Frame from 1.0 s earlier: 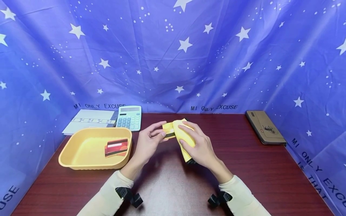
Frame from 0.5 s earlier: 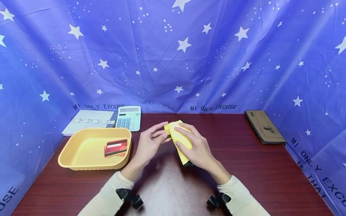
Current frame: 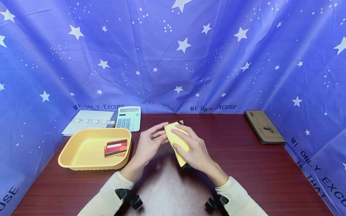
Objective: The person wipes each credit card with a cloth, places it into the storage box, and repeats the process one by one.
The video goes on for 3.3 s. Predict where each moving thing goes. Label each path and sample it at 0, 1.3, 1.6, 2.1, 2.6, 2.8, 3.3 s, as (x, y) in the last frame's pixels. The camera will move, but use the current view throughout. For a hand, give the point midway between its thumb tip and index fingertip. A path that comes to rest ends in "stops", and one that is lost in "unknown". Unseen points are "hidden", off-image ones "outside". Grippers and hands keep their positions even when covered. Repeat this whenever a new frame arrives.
yellow credit card with black stripe: hidden (152, 127) (131, 129) (112, 137) (114, 141) (115, 142) (117, 148)
folded yellow cloth: (178, 143) (193, 133) stops
left hand: (170, 129) (143, 125) (123, 127) (104, 135) (106, 138) stops
right hand: (175, 139) (193, 125) stops

